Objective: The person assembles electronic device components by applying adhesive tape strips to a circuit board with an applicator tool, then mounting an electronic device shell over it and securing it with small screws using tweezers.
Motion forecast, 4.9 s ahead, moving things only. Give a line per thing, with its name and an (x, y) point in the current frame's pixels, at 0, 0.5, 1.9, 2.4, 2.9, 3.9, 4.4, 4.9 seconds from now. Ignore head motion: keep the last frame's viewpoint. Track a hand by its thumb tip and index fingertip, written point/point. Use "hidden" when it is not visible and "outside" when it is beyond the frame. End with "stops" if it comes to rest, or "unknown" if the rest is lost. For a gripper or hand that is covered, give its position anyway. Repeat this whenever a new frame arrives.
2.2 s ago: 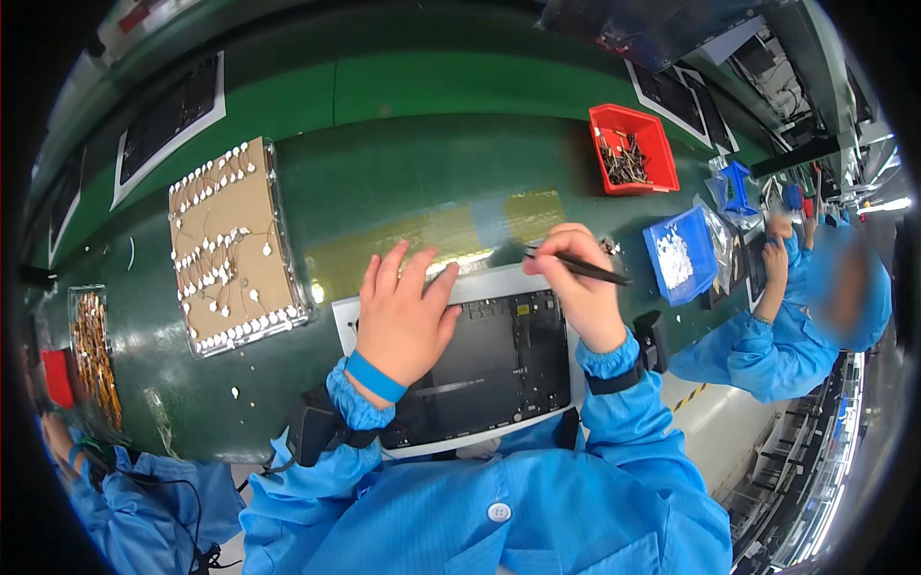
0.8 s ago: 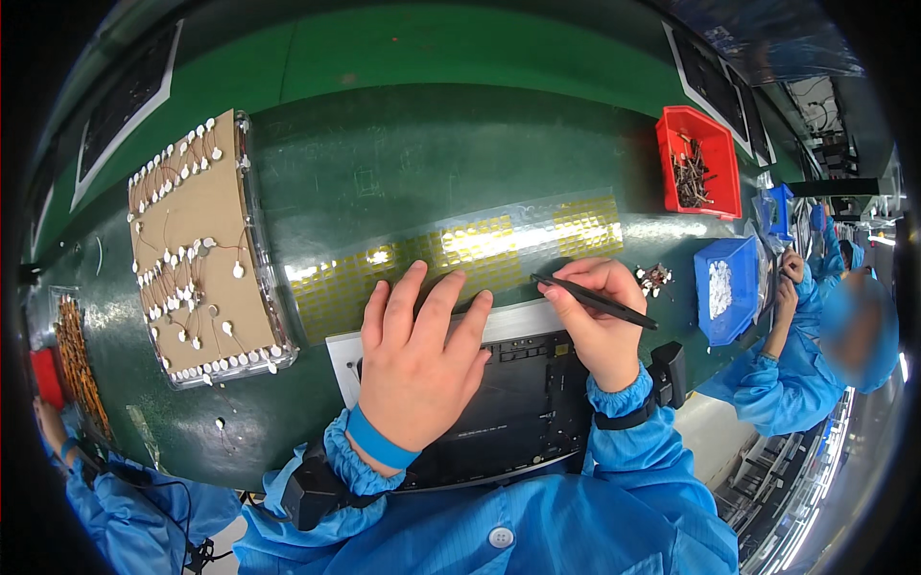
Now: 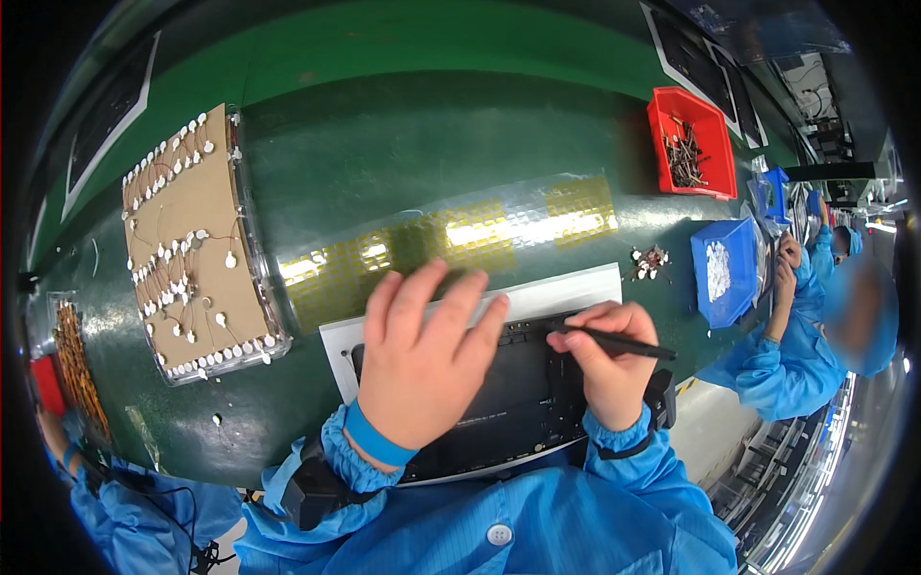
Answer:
black tweezers: (616, 342) (598, 346) (592, 350) (652, 356) (619, 332) (658, 317) (606, 264) (653, 270)
black device shell on white liner: (482, 400) (482, 400) (482, 400) (493, 415) (484, 410) outside (247, 22) (247, 22)
black device shell on white liner: (691, 60) (691, 60) (691, 60) (691, 60) (691, 60) (691, 60) (662, 51) (611, 30)
left hand: (471, 351)/(494, 308) (482, 370)/(510, 337) (462, 336)/(463, 313) (468, 350)/(453, 338) (498, 369)/(507, 308) outside (542, 46)/(544, 45) outside
right hand: (566, 338)/(592, 327) (551, 344)/(575, 335) (542, 339)/(565, 333) (627, 334)/(637, 330) (601, 348)/(604, 333) (645, 299)/(646, 293) (608, 269)/(616, 264) (641, 265)/(644, 257)

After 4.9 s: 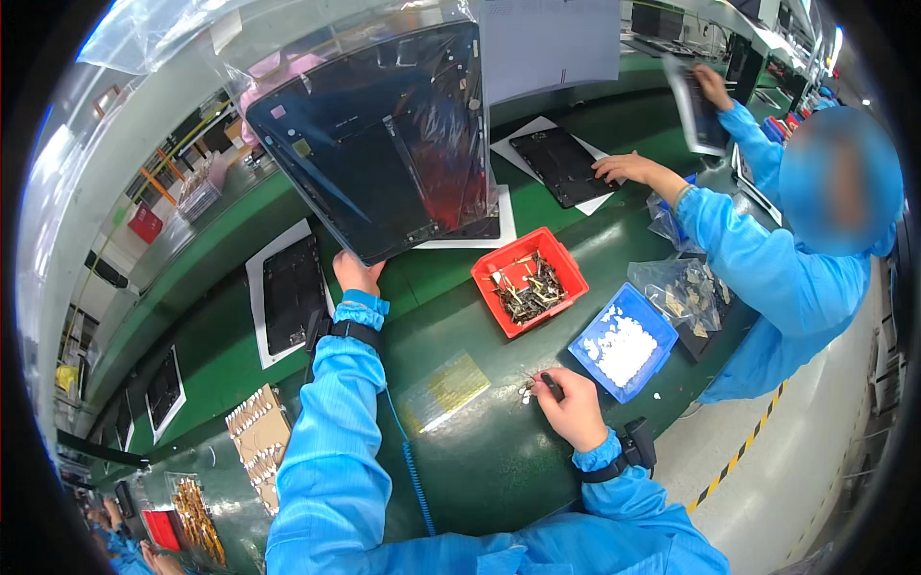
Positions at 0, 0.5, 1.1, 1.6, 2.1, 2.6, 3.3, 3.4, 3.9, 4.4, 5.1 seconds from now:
black tweezers: (551, 385) (595, 396) (622, 397) (579, 425) (554, 443) (562, 465) (489, 525) (484, 524) (476, 520) (539, 290) (551, 260)
black device shell on white liner: (453, 218) (326, 241) (416, 523) (432, 508) (432, 508) (432, 508) (426, 505) (426, 504) (432, 499) (441, 507) (441, 507)
left hand: (361, 238)/(364, 237) (263, 237)/(259, 233) (426, 457)/(434, 443) (528, 453)/(530, 442) (535, 442)/(536, 432) (522, 469)/(530, 459) (303, 543)/(294, 533) (300, 545)/(289, 536) (308, 535)/(303, 532) (426, 474)/(422, 467) (415, 438)/(416, 428)
right hand: (536, 388)/(538, 380) (579, 395)/(583, 389) (585, 405)/(590, 395) (537, 436)/(542, 431) (546, 435)/(550, 430) (560, 462)/(554, 451) (483, 535)/(489, 527) (479, 533)/(487, 526) (485, 531)/(494, 521) (532, 311)/(532, 298) (537, 283)/(538, 270)

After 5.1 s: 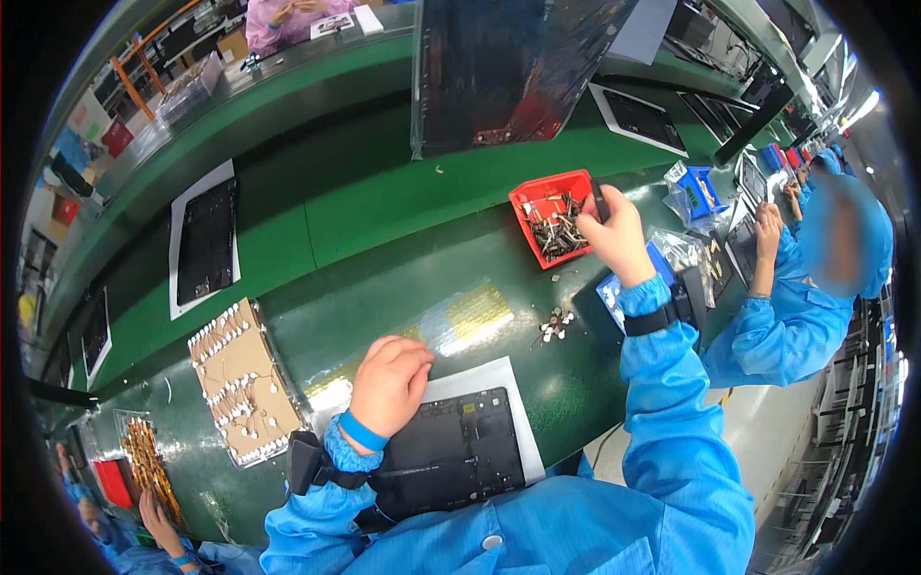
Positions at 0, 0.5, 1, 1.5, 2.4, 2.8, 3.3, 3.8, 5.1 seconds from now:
black tweezers: (599, 203) (580, 241) (552, 226) (598, 195) (532, 375) (530, 371) (526, 360) (496, 324) (491, 360)
left hand: (428, 367)/(432, 356) (463, 363)/(467, 352) (455, 361)/(458, 355) (453, 360)/(458, 355) (449, 377)/(446, 349) (451, 377)/(448, 348) (452, 376)/(448, 346) (434, 388)/(429, 354) (429, 390)/(431, 356)
right hand: (581, 221)/(582, 209) (572, 248)/(577, 243) (565, 248)/(573, 230) (575, 225)/(578, 220) (509, 391)/(513, 384) (513, 387)/(517, 382) (514, 379)/(524, 375) (467, 338)/(472, 324) (463, 362)/(471, 354)

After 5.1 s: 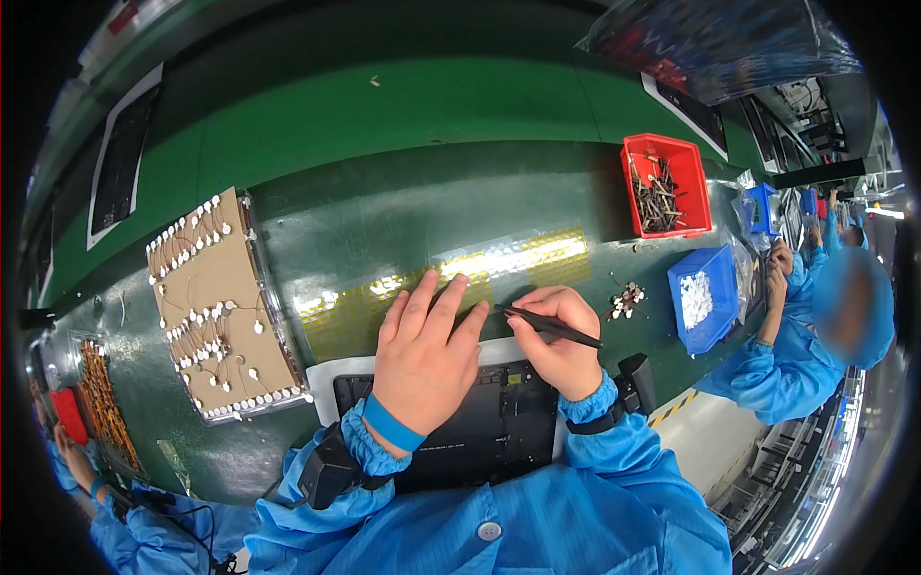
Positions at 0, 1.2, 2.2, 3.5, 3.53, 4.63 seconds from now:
black tweezers: (553, 326) (552, 379) (545, 378) (659, 225) (658, 228) (696, 322)
black device shell on white liner: (458, 425) (458, 425) (458, 425) (329, 84) (331, 82) (580, 44)
left hand: (468, 348)/(482, 308) (449, 377)/(465, 366) (444, 373)/(449, 343) (302, 9)/(304, 7) (310, 8)/(311, 6) (654, 322)/(658, 310)
right hand: (515, 321)/(529, 313) (512, 375)/(530, 371) (504, 375)/(519, 368) (683, 228)/(682, 222) (680, 234)/(679, 228) (671, 308)/(667, 304)

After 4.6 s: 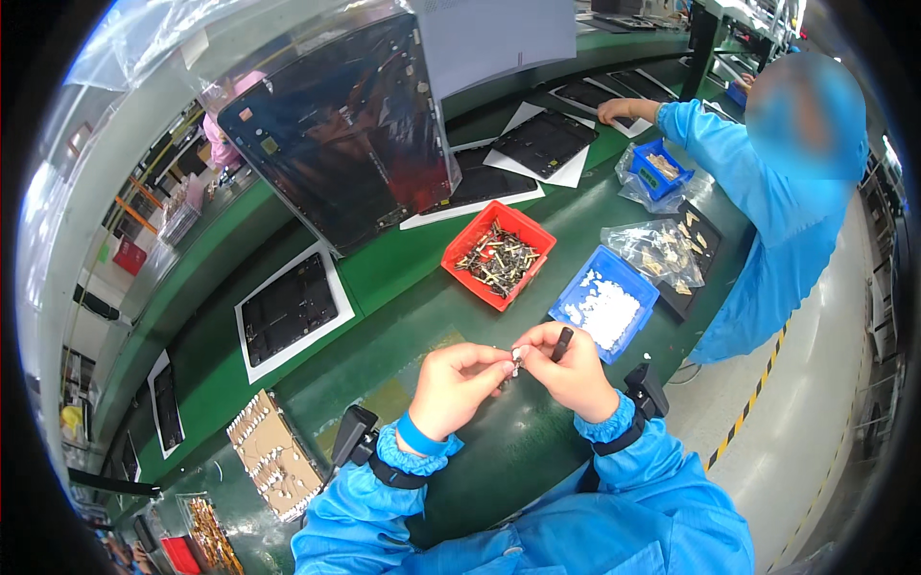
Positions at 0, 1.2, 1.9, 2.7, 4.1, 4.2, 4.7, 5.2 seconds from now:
black tweezers: (561, 345) (581, 400) (547, 392) (540, 382) (526, 510) (526, 510) (520, 440) (488, 242)
black device shell on white liner: (475, 181) (475, 181) (441, 213) (310, 244) (461, 494) stops
small flex cable component: (515, 359) (544, 380) hidden hidden hidden hidden hidden hidden
left hand: (508, 369)/(512, 358) (537, 381)/(544, 372) (374, 236)/(374, 219) (251, 238)/(228, 246) (460, 424)/(462, 420) (461, 420)/(462, 416) (466, 438)/(456, 414) (469, 440)/(453, 410)
right hand: (521, 351)/(516, 349) (556, 388)/(552, 374) (514, 391)/(519, 386) (509, 380)/(515, 376) (523, 514)/(522, 507) (525, 514)/(524, 507) (508, 452)/(507, 441) (491, 257)/(493, 246)

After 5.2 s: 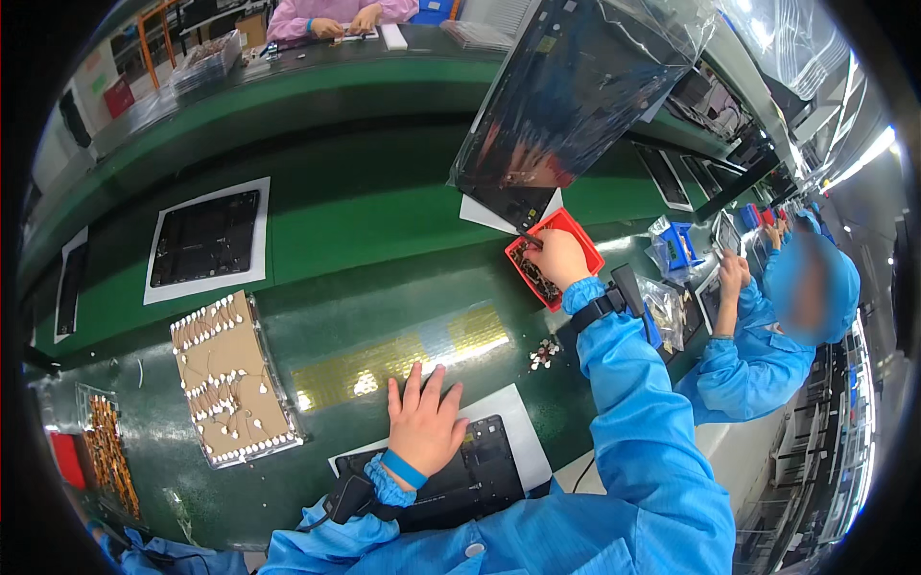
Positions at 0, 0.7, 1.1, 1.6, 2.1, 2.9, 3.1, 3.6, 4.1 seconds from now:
black tweezers: (531, 240) (520, 399) (510, 397) (512, 357) (485, 370) (484, 375) (486, 375) (517, 429) (502, 438)
left hand: (462, 423)/(457, 387) (461, 419)/(458, 385) (462, 419)/(460, 384) (435, 416)/(426, 374) (438, 424)/(432, 378) (439, 424)/(432, 380) (438, 424)/(432, 380) (429, 429)/(432, 404) (421, 443)/(429, 435)
right hand: (529, 254)/(533, 245) (504, 413)/(506, 408) (499, 411)/(506, 403) (476, 356)/(479, 356) (455, 377)/(463, 366) (452, 377)/(464, 369) (453, 378)/(464, 370) (485, 434)/(498, 425) (470, 441)/(481, 434)

